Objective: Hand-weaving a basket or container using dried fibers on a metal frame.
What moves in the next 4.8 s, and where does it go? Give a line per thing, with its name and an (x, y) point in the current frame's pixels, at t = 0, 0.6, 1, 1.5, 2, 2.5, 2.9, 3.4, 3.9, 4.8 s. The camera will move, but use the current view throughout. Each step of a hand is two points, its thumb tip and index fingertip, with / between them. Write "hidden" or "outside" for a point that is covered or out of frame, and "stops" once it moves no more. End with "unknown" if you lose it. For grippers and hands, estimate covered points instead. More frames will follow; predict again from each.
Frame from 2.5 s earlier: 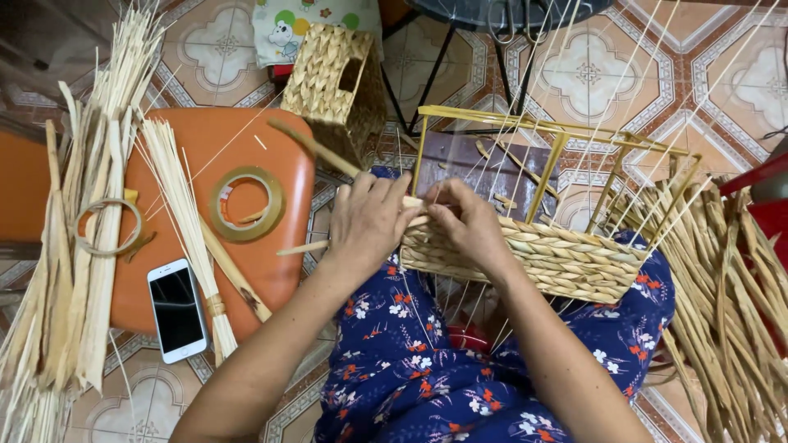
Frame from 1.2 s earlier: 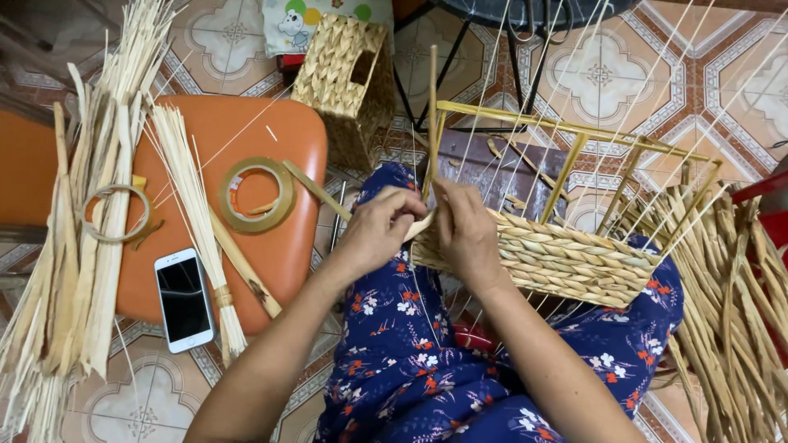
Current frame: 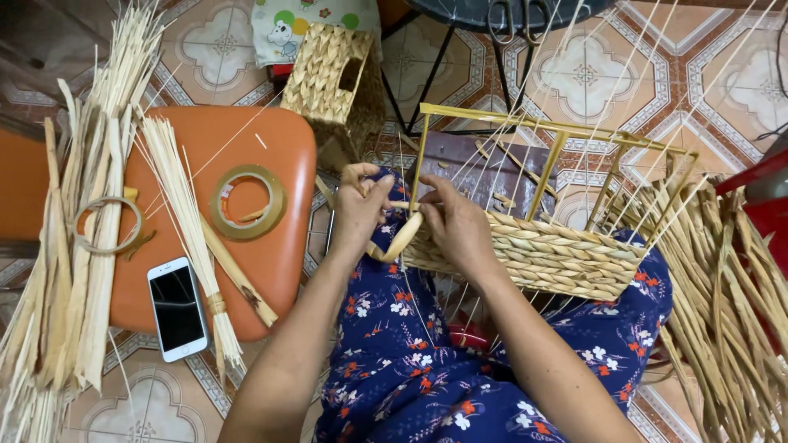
half-woven basket on metal frame: (536, 228) (541, 222) (523, 226) (537, 218) (526, 219) (522, 218) (526, 222) (523, 214) (520, 227) (527, 229)
tied bundle of thin sticks: (191, 234) (191, 234) (191, 234) (191, 234) (191, 234) (191, 234) (191, 234) (191, 234) (191, 234) (267, 166)
left hand: (388, 179)/(377, 173) (383, 207)/(383, 191) (387, 255)/(376, 233) (385, 249)/(375, 220) (395, 217)/(391, 199) (395, 215)/(393, 200) (397, 215)/(394, 201) (386, 180)/(390, 186) (211, 202)/(203, 192) (272, 220)/(275, 214)
right hand: (423, 205)/(424, 177) (449, 207)/(446, 183) (528, 229)/(520, 219) (611, 260)/(602, 237) (597, 239)/(584, 224) (568, 283)/(560, 275) (636, 284)/(618, 274) (450, 208)/(442, 199) (423, 206)/(418, 190) (428, 198)/(424, 185)

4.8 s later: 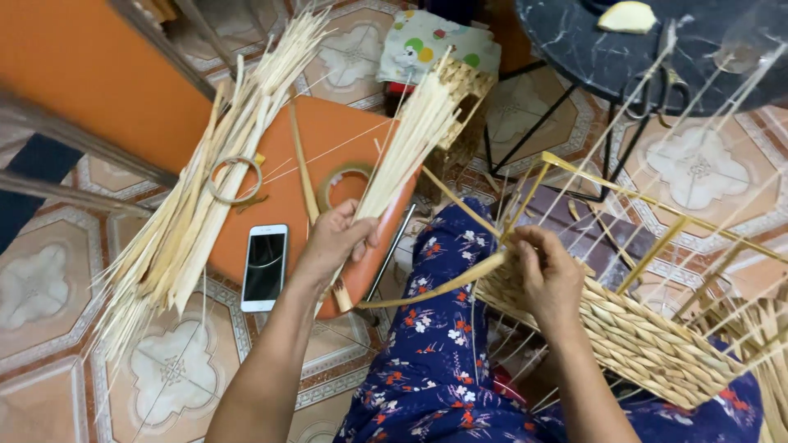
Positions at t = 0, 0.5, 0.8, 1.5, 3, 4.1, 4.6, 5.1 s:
half-woven basket on metal frame: (622, 308) (629, 300) (629, 300) (629, 300) (629, 300) (630, 288) (624, 290) (626, 293)
tied bundle of thin sticks: (392, 172) (474, 235) (440, 218) (260, 192) stops
single thin pale stick: hidden hidden (527, 244) (517, 263) (489, 265) (535, 179) (545, 154) (550, 160)
left hand: (374, 220)/(376, 215) (429, 278)/(429, 277) (404, 268)/(406, 264) (435, 243)/(454, 232) (434, 223)/(456, 239) (477, 265)/(470, 231) (506, 268)/(489, 241) (498, 238)/(492, 234)
right hand: (523, 244)/(522, 231) (572, 219)/(569, 216) (641, 221)/(631, 225) (707, 272)/(699, 274) (550, 289)/(541, 286) (516, 229)/(509, 221) (516, 224)/(515, 218) (507, 211)/(516, 209)

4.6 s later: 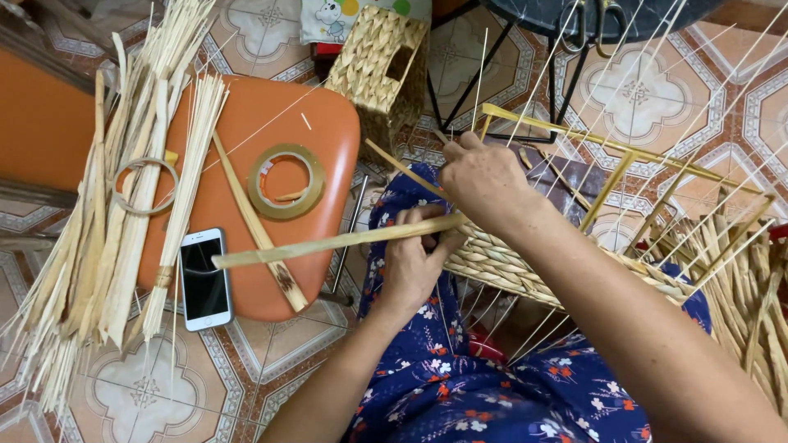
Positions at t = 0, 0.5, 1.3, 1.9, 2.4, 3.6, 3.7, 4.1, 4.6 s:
half-woven basket on metal frame: (579, 244) (581, 246) (585, 244) (588, 243) (593, 245) stops
single thin pale stick: (475, 117) (483, 122) (513, 121) (518, 127) (510, 161) stops
left hand: (461, 240)/(440, 215) (450, 210)/(444, 206) (449, 203)/(445, 197) (442, 196)/(422, 193) (470, 207)/(465, 205) (452, 205)/(455, 194) (455, 205)/(459, 192) (471, 212)/(480, 203) (474, 204)/(477, 202)
right hand: (465, 193)/(463, 186) (454, 180)/(464, 176) (449, 202)/(458, 183) (444, 190)/(448, 187) (486, 191)/(481, 189) (484, 217)/(504, 206) (486, 221)/(505, 209) (523, 287)/(539, 285) (501, 212)/(502, 199)

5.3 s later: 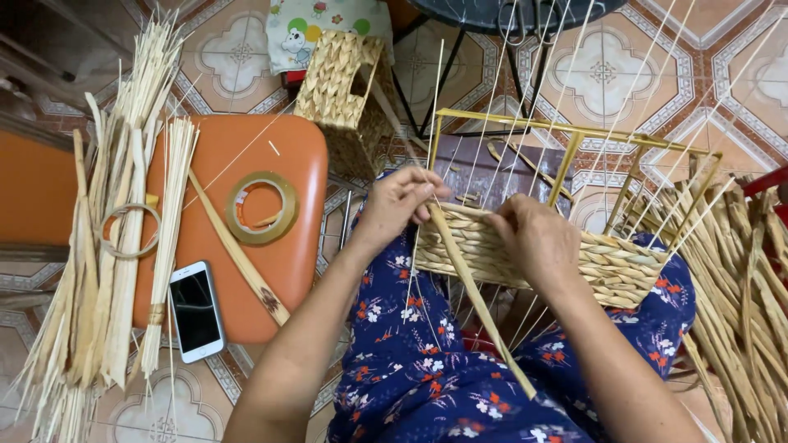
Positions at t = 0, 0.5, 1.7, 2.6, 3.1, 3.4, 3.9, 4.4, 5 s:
left hand: (433, 190)/(440, 191) (433, 200)/(429, 172) (462, 207)/(453, 211) (467, 207)/(465, 209) (461, 191)/(467, 204) (390, 193)/(394, 188) (407, 220)/(410, 212) (463, 210)/(462, 177) (472, 199)/(473, 198)
right hand: (488, 219)/(508, 221) (498, 229)/(505, 219) (476, 202)/(476, 196) (486, 224)/(476, 217) (527, 231)/(540, 226) (520, 232)/(535, 223) (525, 233)/(540, 225) (496, 260)/(504, 246) (497, 194)/(495, 187)

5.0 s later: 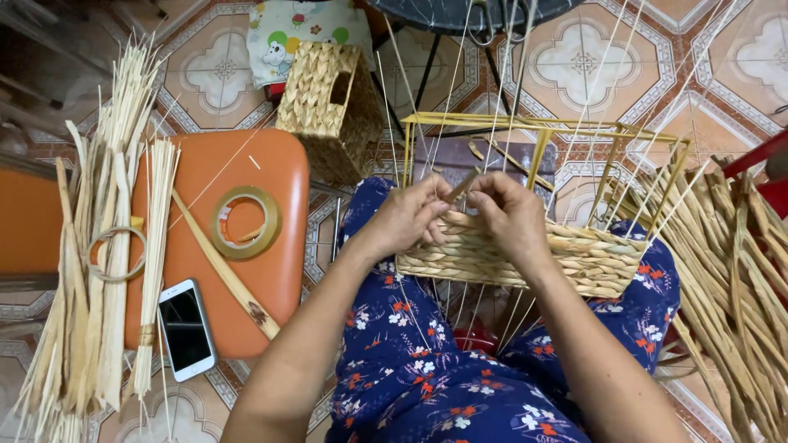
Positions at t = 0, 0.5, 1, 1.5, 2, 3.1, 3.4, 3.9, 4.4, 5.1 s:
half-woven basket on metal frame: (523, 224) (525, 227) (518, 227) (501, 227) (502, 226) (516, 226) (516, 226) (522, 227) (528, 223) (530, 224)
long dried fiber strand: hidden hidden hidden (731, 232) (757, 243) (618, 315) (612, 307) (620, 298) (628, 290) (633, 288)
left hand: (449, 202)/(450, 201) (465, 203)/(472, 203) (390, 202)/(393, 197) (399, 207)/(402, 191) (401, 207)/(400, 189) (490, 292)/(496, 280) (463, 266)/(464, 274) (456, 215)/(454, 207) (453, 232)/(447, 224) (463, 206)/(468, 203)
right hand: (474, 196)/(472, 189) (499, 215)/(507, 210) (509, 229)/(515, 223) (725, 252)/(723, 244) (749, 243)/(761, 232) (501, 308)/(504, 289) (476, 279)/(481, 260) (482, 220)/(488, 210) (464, 217)/(467, 192) (503, 247)/(509, 238)

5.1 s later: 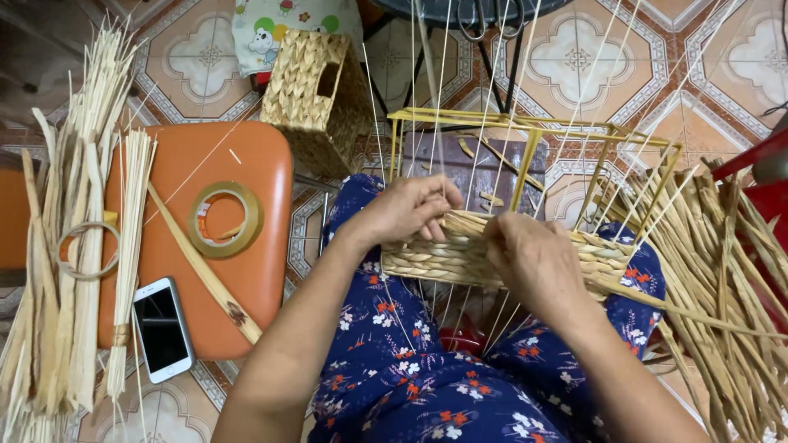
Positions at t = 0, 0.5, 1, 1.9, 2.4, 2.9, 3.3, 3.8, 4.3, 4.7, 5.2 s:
long dried fiber strand: (616, 289) (615, 295) (649, 312) (643, 237) (650, 174) (657, 247) (655, 254) (657, 275) stops
left hand: (448, 206)/(453, 202) (446, 210)/(451, 208) (470, 218)/(482, 201) (492, 222)/(486, 212) (477, 210)/(477, 207) (485, 220)/(490, 221) (471, 213)/(474, 194) (508, 231)/(504, 227) (502, 197)/(497, 201) (507, 215)/(506, 216) (352, 209)/(348, 189)
right hand: (488, 247)/(494, 238) (481, 198)/(480, 185) (519, 224)/(529, 209) (503, 227)/(508, 213) (519, 186)/(514, 185) (532, 231)/(539, 207) (533, 234)/(550, 229) (530, 195)/(544, 174) (537, 201)/(536, 184) (550, 212)/(545, 203) (644, 241)/(641, 226)

